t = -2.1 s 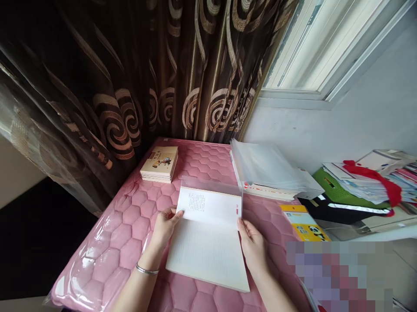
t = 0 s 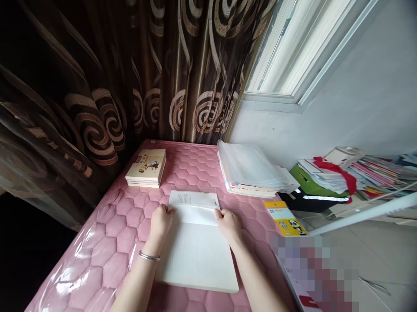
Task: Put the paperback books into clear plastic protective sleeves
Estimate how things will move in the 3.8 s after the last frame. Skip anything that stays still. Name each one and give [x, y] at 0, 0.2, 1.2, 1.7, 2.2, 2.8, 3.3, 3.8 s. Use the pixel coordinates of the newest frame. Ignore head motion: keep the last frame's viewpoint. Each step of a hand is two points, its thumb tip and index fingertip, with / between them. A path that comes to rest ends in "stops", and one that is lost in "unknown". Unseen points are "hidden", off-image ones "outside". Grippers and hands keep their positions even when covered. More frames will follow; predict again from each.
open paperback book: [196, 236] [197, 237] [197, 236] [198, 236] [196, 234] [181, 221] stops
clear plastic book sleeve: [194, 195] [194, 195] [193, 195] [192, 195] [195, 194] [218, 224] [219, 224] [222, 227]
left hand: [172, 209]/[169, 212] [175, 210]/[175, 202] [206, 237]/[200, 214] [203, 243]/[199, 220] [212, 283]/[215, 260] [149, 224]/[158, 218] [190, 225]/[193, 208] [198, 232]/[198, 212]
right hand: [217, 209]/[219, 220] [217, 208]/[219, 218] [199, 210]/[194, 205] [199, 195]/[195, 188] [209, 191]/[212, 187] [220, 247]/[224, 240] [228, 224]/[225, 215] [224, 222]/[222, 210]

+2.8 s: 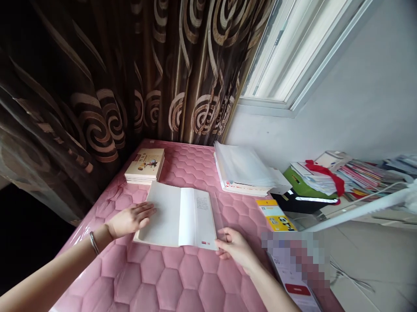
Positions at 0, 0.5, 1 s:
left hand: [147, 218]/[156, 213] [187, 220]/[190, 205] [194, 227]/[194, 208]
right hand: [214, 240]/[218, 235] [223, 220]/[219, 212] [219, 218]/[217, 208]

